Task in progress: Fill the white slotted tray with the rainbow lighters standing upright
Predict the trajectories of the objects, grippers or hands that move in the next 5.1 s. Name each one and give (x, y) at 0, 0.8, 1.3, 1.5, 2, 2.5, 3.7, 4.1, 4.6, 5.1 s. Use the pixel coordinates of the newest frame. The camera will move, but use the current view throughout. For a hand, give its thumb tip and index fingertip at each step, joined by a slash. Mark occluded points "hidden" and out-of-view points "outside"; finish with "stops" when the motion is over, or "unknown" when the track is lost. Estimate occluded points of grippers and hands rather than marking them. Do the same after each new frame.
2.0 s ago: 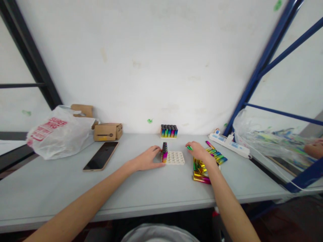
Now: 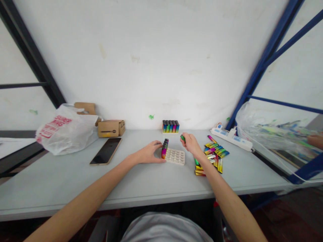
green and gold lighter: (183, 139) (177, 142) (173, 143) (172, 145) stops
silver and gold lighter: hidden hidden hidden hidden hidden hidden (192, 130) (184, 136) (180, 137) (172, 147)

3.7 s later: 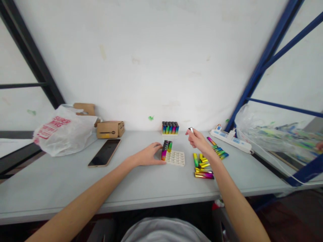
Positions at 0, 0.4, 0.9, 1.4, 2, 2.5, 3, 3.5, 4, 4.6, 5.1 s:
silver and gold lighter: (192, 132) (184, 138) (180, 139) (172, 149) (170, 149) (170, 149) (170, 149) (170, 149) (170, 149) (170, 149) hidden
pink and gold lighter: hidden hidden hidden hidden hidden (210, 140) (208, 142) (185, 133) (182, 142) (175, 144) (169, 151)
right hand: (186, 131)/(187, 136) (179, 135)/(187, 144) (175, 136)/(177, 144) (171, 145)/(173, 149) (171, 146)/(173, 146) (207, 143)/(211, 145) (204, 146)/(206, 144) (180, 131)/(180, 134) (180, 136)/(183, 146) (172, 140)/(175, 141) (168, 152)/(174, 152)

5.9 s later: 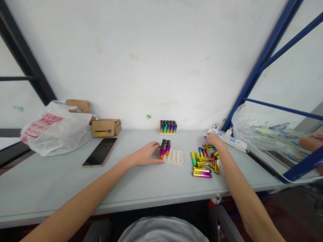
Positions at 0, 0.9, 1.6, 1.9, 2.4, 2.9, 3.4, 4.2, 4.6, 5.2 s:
pink and gold lighter: (207, 138) (188, 135) (185, 137) (184, 137) (175, 150) (167, 152) stops
green and gold lighter: hidden hidden hidden hidden hidden hidden hidden (216, 145) (207, 144) (195, 143)
blue and gold lighter: hidden hidden hidden hidden hidden hidden (203, 151) (203, 151) (205, 151) (186, 147)
right hand: (207, 138)/(207, 138) (181, 131)/(187, 140) (177, 135)/(183, 142) (177, 134)/(181, 141) (171, 143)/(178, 151) (164, 151)/(173, 156) (164, 157)/(173, 159) (212, 138)/(210, 138) (211, 147)/(207, 145) (195, 144)/(193, 142)

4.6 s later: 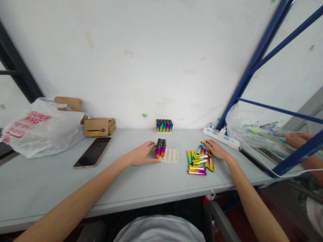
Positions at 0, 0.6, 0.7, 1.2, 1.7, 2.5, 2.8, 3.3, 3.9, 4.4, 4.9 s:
green and gold lighter: (202, 143) (190, 142) (189, 142) (182, 132) (181, 135) (175, 138) (173, 141) (163, 154) stops
blue and gold lighter: (200, 149) (181, 146) stops
right hand: (205, 146)/(202, 144) (190, 142)/(188, 140) (188, 142)/(188, 143) (180, 127)/(181, 132) (180, 125)/(179, 137) (174, 130)/(170, 139) (168, 138)/(167, 137) (160, 150)/(168, 148) (162, 151)/(171, 150) (161, 154)/(169, 152) (181, 141)/(182, 143)

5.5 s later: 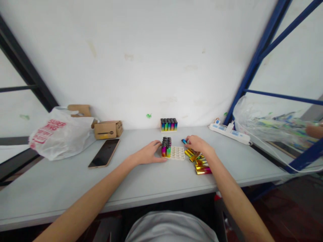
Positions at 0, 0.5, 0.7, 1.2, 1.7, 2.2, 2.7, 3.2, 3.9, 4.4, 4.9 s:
blue and gold lighter: (185, 143) (182, 137) (182, 133) (188, 134) (179, 136) (173, 145) stops
silver and gold lighter: hidden hidden hidden hidden hidden hidden hidden hidden (200, 149) (187, 137) (187, 130)
right hand: (186, 145)/(186, 144) (182, 140)/(180, 136) (179, 136)/(178, 133) (182, 134)/(189, 138) (176, 137)/(178, 141) (173, 144)/(176, 148) (172, 147)/(174, 146) (187, 147)/(189, 143) (199, 160)/(196, 157) (186, 138)/(186, 138) (183, 126)/(182, 129)

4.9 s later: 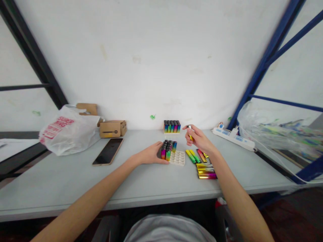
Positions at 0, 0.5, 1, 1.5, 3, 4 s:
silver and gold lighter: (191, 132) (187, 136) (183, 142) (175, 149) stops
green and gold lighter: (195, 156) (195, 156) (195, 156) (195, 156) (194, 154) (190, 131)
right hand: (187, 128)/(185, 131) (181, 136)/(189, 141) (178, 136)/(183, 143) (174, 148)/(180, 150) (192, 152)/(192, 152) (185, 128)/(187, 137)

